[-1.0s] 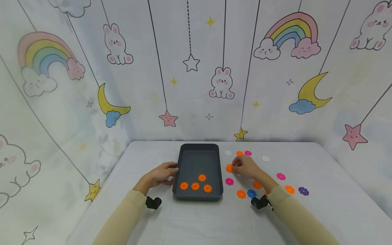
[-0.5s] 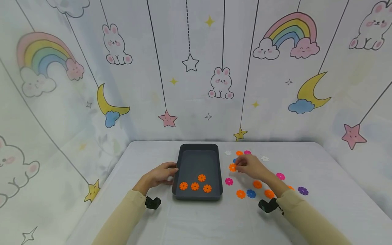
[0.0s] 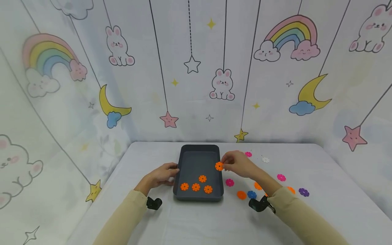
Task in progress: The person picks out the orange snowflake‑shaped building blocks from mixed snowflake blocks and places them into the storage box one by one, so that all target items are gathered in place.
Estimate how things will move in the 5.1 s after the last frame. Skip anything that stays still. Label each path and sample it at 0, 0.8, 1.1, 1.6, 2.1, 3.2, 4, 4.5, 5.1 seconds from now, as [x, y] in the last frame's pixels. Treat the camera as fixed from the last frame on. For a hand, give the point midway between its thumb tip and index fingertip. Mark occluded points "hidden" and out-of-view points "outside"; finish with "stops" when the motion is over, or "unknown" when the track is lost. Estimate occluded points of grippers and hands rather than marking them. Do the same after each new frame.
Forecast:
orange snowflake block: [219, 166] [194, 167] [192, 169] [193, 170] stops
orange snowflake block: [240, 154] [240, 154] [240, 154] [240, 154] [240, 154] [240, 154] [240, 155] [240, 155] [215, 158]
right hand: [224, 166] [197, 167] [195, 168] [195, 170] [196, 168] [241, 152] [244, 156] [243, 154] [217, 157]

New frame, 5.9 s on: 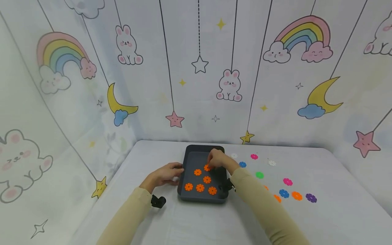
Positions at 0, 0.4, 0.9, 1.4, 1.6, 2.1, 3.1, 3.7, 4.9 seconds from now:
orange snowflake block: [264, 189] [264, 189] [264, 189] [263, 188] [263, 188] [261, 185] [216, 172] stops
right hand: [209, 166] [218, 160] [251, 167] [267, 189] [267, 190] [263, 185] [217, 171] [214, 173] [261, 173]

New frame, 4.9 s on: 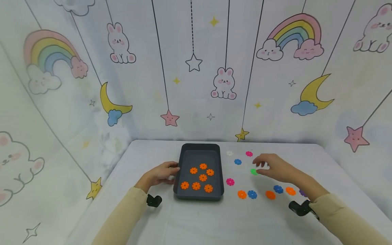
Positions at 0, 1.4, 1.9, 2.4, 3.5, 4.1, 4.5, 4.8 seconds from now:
orange snowflake block: [290, 191] [290, 190] [264, 177] [220, 165] [195, 161] stops
right hand: [255, 170] [292, 189] [266, 176] [223, 163] [197, 160] [198, 158] [206, 159] [230, 168]

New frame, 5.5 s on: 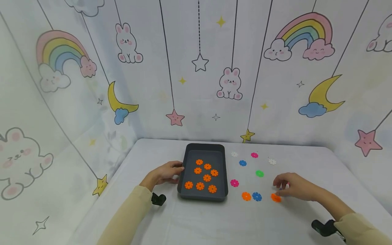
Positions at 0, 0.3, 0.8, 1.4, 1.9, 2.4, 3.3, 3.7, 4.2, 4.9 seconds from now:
orange snowflake block: [276, 197] [276, 197] [276, 195] [253, 181] [229, 172] [201, 168] [190, 174] stops
right hand: [276, 192] [279, 197] [278, 196] [256, 181] [232, 173] [203, 169] [191, 174] [191, 173] [198, 167] [238, 180]

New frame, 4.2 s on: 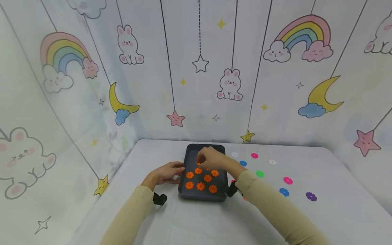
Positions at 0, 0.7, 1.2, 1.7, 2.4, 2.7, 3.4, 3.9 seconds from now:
orange snowflake block: [246, 196] [246, 196] [246, 196] [247, 195] [235, 171] [225, 162] [215, 162] [215, 162]
right hand: [199, 167] [239, 179] [248, 196] [248, 196] [237, 171] [227, 161] [216, 161] [216, 161]

